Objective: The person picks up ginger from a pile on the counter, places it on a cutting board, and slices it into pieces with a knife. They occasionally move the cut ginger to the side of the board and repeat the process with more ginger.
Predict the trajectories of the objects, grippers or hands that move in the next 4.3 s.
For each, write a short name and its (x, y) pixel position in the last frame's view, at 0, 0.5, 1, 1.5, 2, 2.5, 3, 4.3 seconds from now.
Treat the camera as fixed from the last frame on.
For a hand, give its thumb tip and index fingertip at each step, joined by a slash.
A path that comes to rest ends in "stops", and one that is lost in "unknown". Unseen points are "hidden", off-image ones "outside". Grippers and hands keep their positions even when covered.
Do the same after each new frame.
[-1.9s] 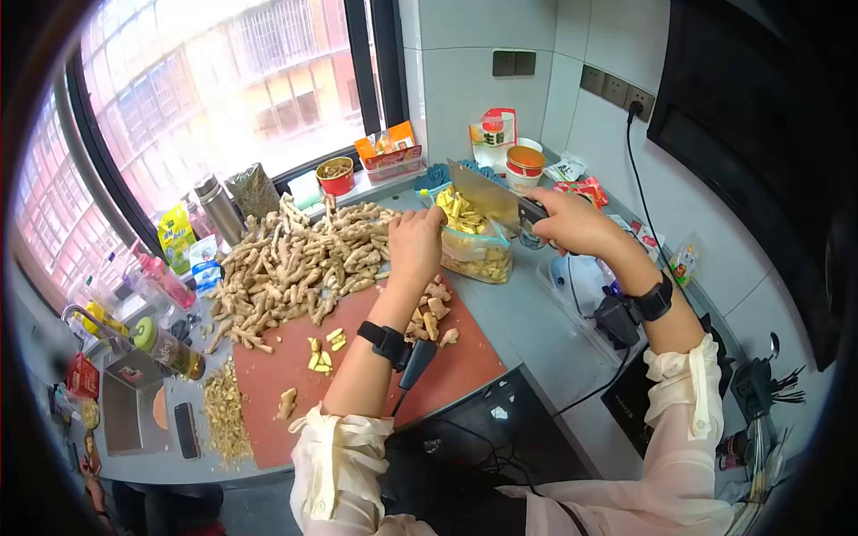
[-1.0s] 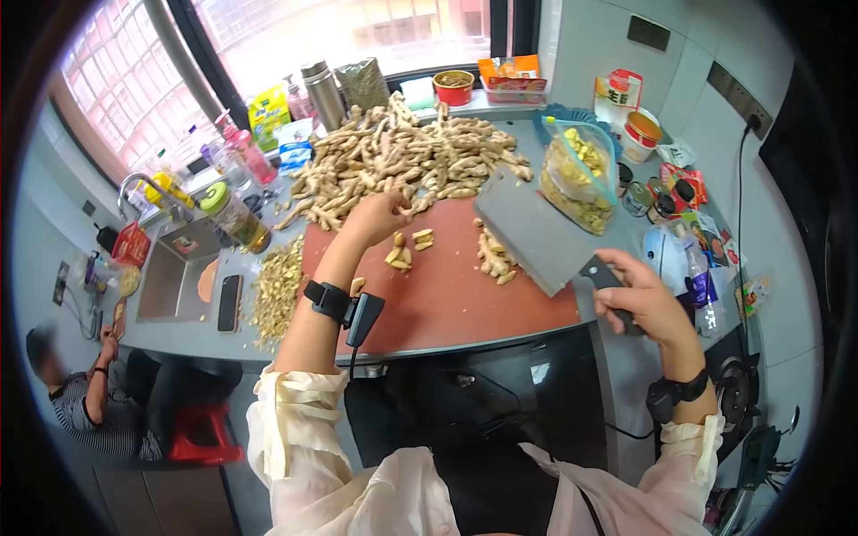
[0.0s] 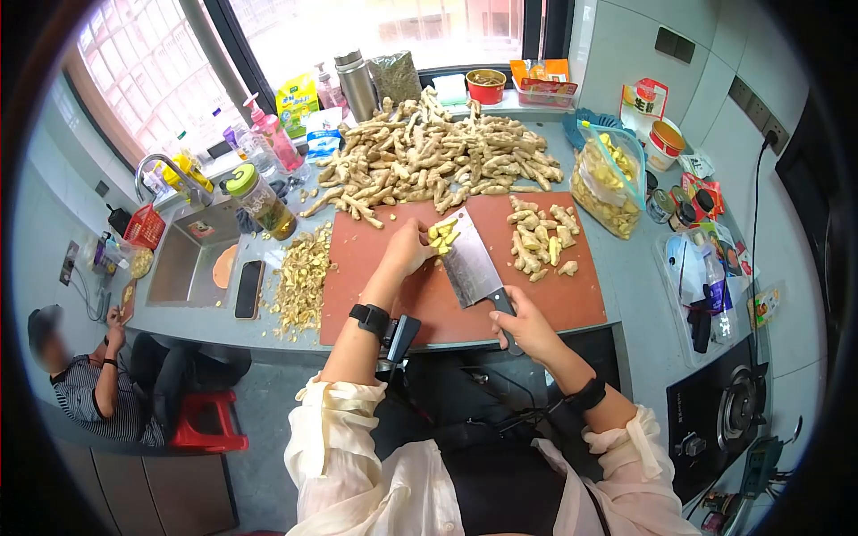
steel cleaver with black handle: (473, 267) (478, 274) (489, 272) (530, 251) (665, 175) (662, 167) (554, 258) (658, 179)
bunch of yellow ginger slices: (444, 236) (450, 238) (464, 237) (506, 206) (644, 135) hidden hidden hidden
small ginger piece: hidden hidden (444, 224) (424, 231) (424, 246) (418, 247) (412, 255) (401, 261)
left hand: (434, 252)/(424, 233) (443, 238)/(431, 229) (444, 225)/(447, 224) (426, 235)/(420, 225) (428, 248)/(421, 244) (420, 248)/(414, 245) (414, 256)/(405, 253) (400, 265)/(397, 259)
right hand: (490, 314)/(491, 298) (502, 318)/(497, 302) (518, 316)/(510, 298) (564, 303)/(553, 279) (689, 219)/(682, 200) (686, 226)/(688, 194) (599, 313)/(590, 284) (681, 230)/(681, 200)

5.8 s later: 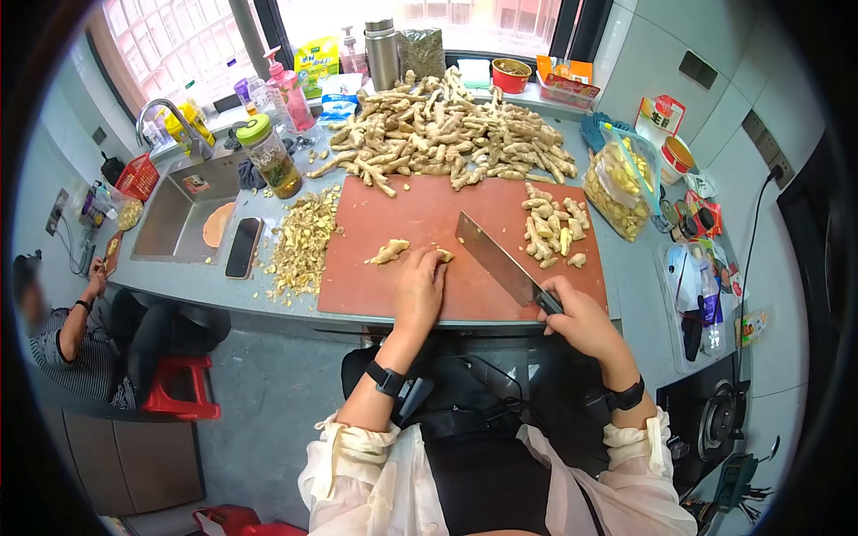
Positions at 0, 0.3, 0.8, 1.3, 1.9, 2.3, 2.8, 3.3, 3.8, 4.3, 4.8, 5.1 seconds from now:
steel cleaver with black handle: (503, 265) (488, 259) (476, 255) (453, 251) (475, 244) (466, 267) (470, 251) (453, 254) (440, 245) (415, 231) (437, 232) (436, 239)
knobby ginger root: (389, 251) (389, 251) (389, 251) (389, 251) (389, 251) (391, 249) (430, 260) stops
left hand: (443, 265)/(439, 257) (442, 259)/(438, 254) (440, 259)/(437, 257) (438, 262)/(435, 261) (439, 260)/(436, 251) (389, 260)/(374, 246) (421, 269)/(415, 256) stops
right hand: (546, 314)/(540, 291) (534, 302)/(532, 283) (521, 295)/(524, 277) (495, 291)/(504, 283) (513, 292)/(523, 281) (508, 311)/(518, 299) (513, 300)/(521, 287) (495, 295)/(506, 279) (485, 283)/(493, 269) (452, 267)/(461, 252) (475, 273)/(483, 254) (474, 281)/(485, 264)

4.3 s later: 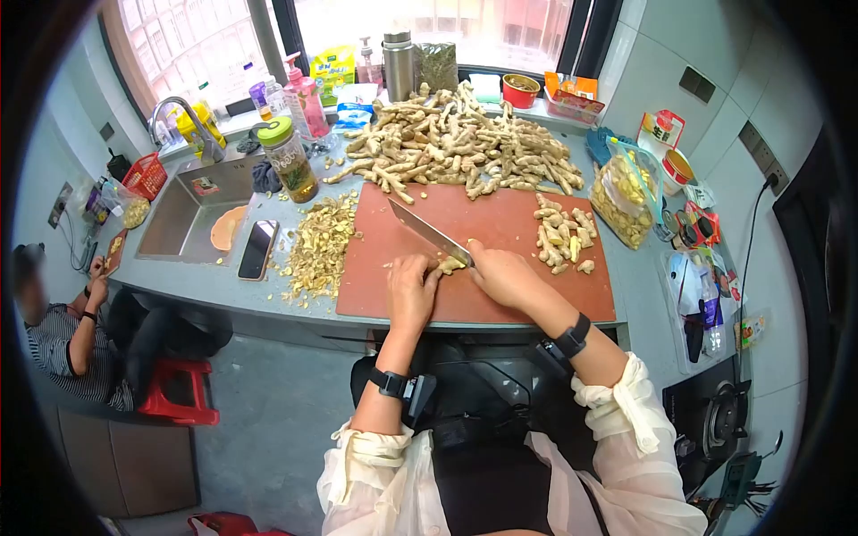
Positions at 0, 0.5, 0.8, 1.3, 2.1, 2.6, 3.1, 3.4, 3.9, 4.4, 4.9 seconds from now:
steel cleaver with black handle: (436, 236) (459, 237) (457, 244) (454, 242) (457, 247) (439, 233) (463, 244) (458, 247) (440, 239) (462, 252) (433, 230)
right hand: (471, 271)/(480, 257) (494, 276)/(502, 258) (494, 284)/(503, 268) (491, 278)/(499, 262) (494, 281)/(500, 266) (477, 271)/(481, 257) (502, 281)/(511, 266) (496, 285)/(506, 269) (481, 274)/(488, 258) (502, 291)/(510, 278) (469, 265)/(476, 253)

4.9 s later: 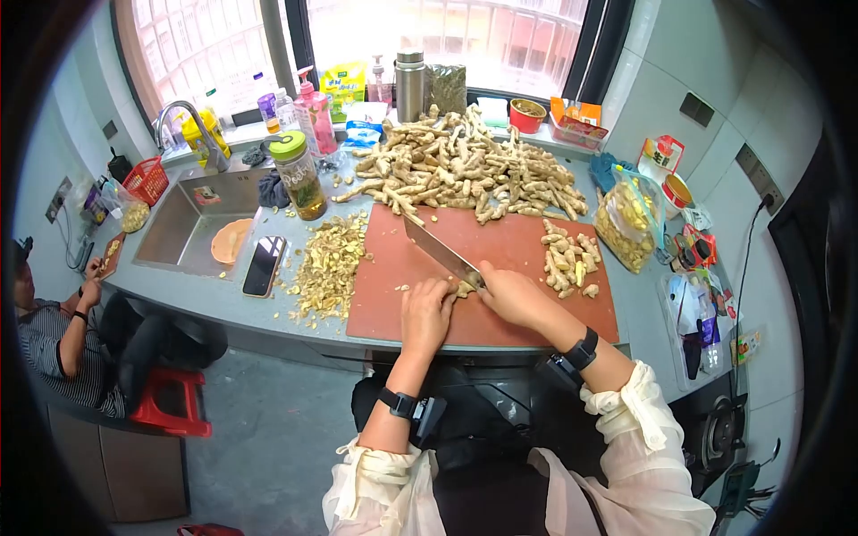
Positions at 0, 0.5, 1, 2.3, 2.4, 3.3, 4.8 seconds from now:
steel cleaver with black handle: (446, 255) (484, 281) (478, 269) (473, 271) (459, 261) (479, 277) (483, 283)
right hand: (482, 290)/(488, 278) (519, 324)/(528, 311) (510, 309)/(520, 293) (512, 306)/(508, 282) (500, 298)/(493, 272) (520, 317)/(526, 301) (523, 322)/(526, 302)

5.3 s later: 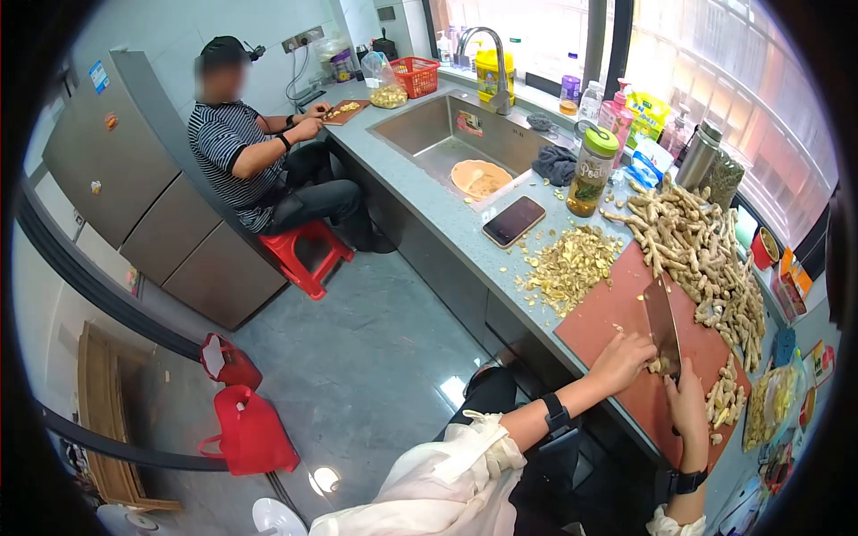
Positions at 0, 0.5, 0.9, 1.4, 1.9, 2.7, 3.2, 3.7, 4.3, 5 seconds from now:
steel cleaver with black handle: (664, 332) (672, 378) (683, 372) (677, 369) (674, 366) (672, 363) (666, 343) (673, 372) (676, 367) (664, 342)
right hand: (668, 383)/(676, 368) (673, 425)/(684, 411) (680, 426)/(690, 417) (676, 421)/(690, 413) (677, 418)/(690, 411) (671, 415)/(683, 410) (670, 393)/(676, 387) (671, 421)/(680, 416) (674, 419)/(687, 413) (664, 390)/(675, 385)

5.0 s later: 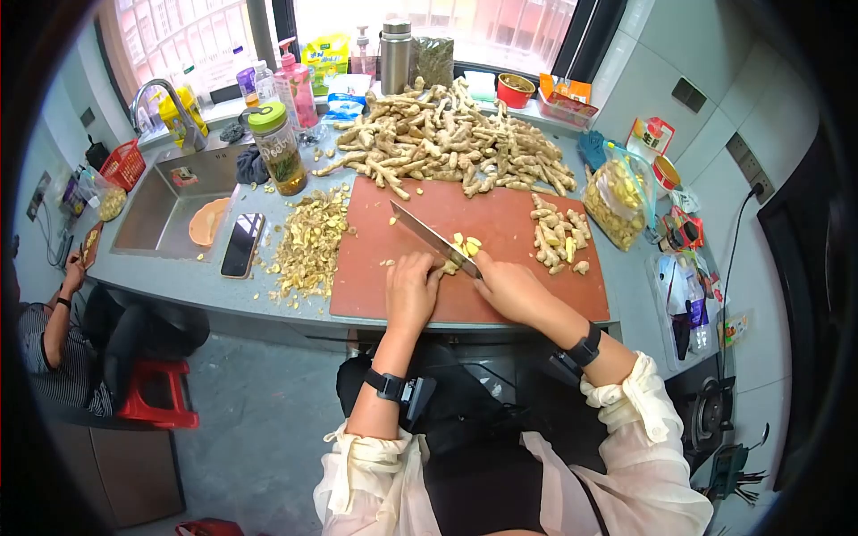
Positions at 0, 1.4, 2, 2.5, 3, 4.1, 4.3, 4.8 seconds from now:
steel cleaver with black handle: (438, 243) (452, 252) (430, 233) (478, 263) (464, 255) (467, 260) (476, 253) (460, 255)
right hand: (475, 280)/(483, 267) (489, 294)/(498, 281) (469, 274)/(472, 262) (511, 305)/(518, 288) (503, 298)/(513, 283) (505, 302)/(514, 288) (513, 299)/(522, 283) (502, 294)/(510, 279)

